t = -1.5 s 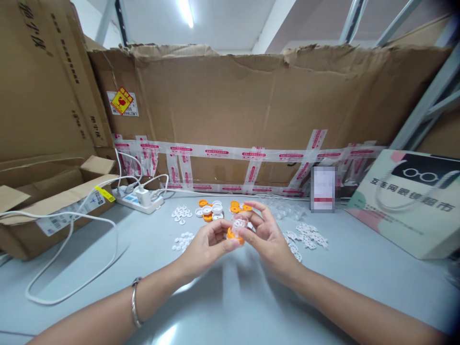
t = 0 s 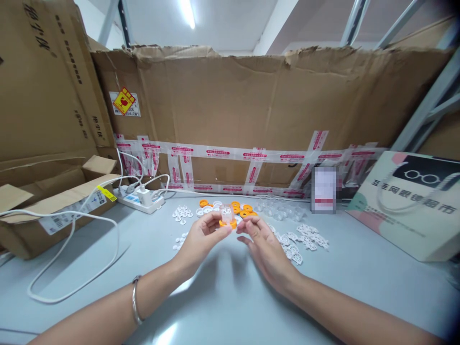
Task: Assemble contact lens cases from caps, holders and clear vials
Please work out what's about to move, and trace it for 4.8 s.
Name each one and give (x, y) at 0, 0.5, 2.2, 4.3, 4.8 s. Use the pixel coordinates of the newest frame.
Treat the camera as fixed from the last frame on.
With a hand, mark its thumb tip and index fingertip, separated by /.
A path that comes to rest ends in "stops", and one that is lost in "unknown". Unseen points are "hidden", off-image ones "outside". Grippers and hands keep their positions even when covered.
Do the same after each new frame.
orange-capped clear lens case: (228, 219) (234, 227) (338, 218) (349, 226) (349, 226)
left hand: (233, 227)/(233, 221) (236, 233)/(239, 229) (210, 206)/(212, 185) unknown
right hand: (250, 220)/(245, 221) (241, 231)/(228, 229) (333, 219)/(337, 219) unknown

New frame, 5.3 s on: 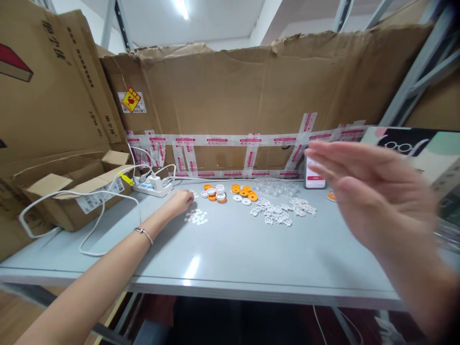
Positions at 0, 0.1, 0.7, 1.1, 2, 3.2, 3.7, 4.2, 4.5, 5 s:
large white disc insert: (247, 201) (247, 201) (247, 201) (247, 201) (234, 221) stops
left hand: (190, 200)/(193, 203) (191, 200)/(194, 203) (234, 221)/(236, 220) (217, 197)/(218, 200) (232, 225)/(233, 209) (236, 227)/(235, 220) (191, 202)/(192, 201) (178, 213)/(177, 213) (175, 211)/(175, 214) (232, 216)/(232, 219)

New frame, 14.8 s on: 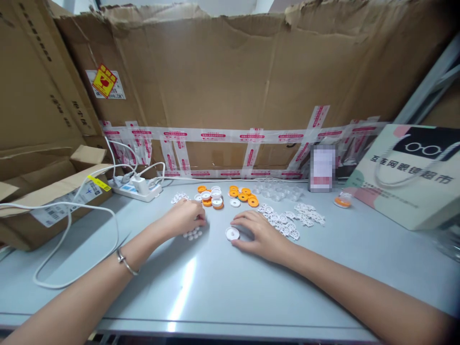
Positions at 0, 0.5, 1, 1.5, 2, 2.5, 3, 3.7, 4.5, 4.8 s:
small white plug: (206, 222) (202, 207) (227, 228) hidden hidden hidden hidden hidden hidden hidden
small white plug: hidden hidden hidden hidden hidden (199, 221) (232, 220) (232, 227) hidden hidden
left hand: (204, 221)/(203, 225) (199, 216)/(198, 221) (226, 230)/(224, 232) (224, 234)/(225, 238) (199, 216)/(200, 216) (197, 223)/(200, 226) (229, 223)/(229, 216) (231, 235)/(228, 227) stops
right hand: (235, 242)/(231, 228) (234, 237)/(232, 230) (230, 238)/(230, 235) (230, 239)/(231, 238) (228, 238)/(229, 233) (233, 229)/(233, 224) (238, 226)/(231, 223) (237, 229)/(231, 231) (238, 233)/(227, 232) (240, 226)/(231, 225)

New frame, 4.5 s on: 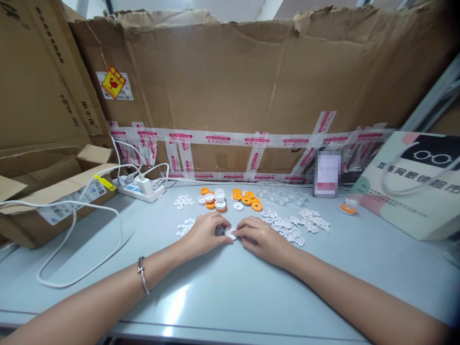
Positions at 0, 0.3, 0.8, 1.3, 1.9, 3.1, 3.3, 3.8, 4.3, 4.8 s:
orange cap: (206, 191) (206, 191) (206, 191) (206, 191) (205, 189) (234, 221) (235, 224) (233, 227) (233, 230) (234, 236)
left hand: (234, 241)/(232, 230) (234, 241)/(232, 231) (235, 243)/(237, 233) (236, 244)/(236, 231) (201, 193)/(210, 187) (231, 223)/(229, 220) (232, 225)/(229, 223) (232, 230)/(230, 227) (230, 232)/(230, 231) (230, 236)/(232, 242)
right hand: (242, 237)/(231, 236) (245, 231)/(236, 228) (247, 194)/(248, 196) (223, 198)/(221, 199) (223, 196)/(219, 195) (232, 247)/(239, 231) (235, 245)/(239, 235) (236, 246)/(234, 234) stops

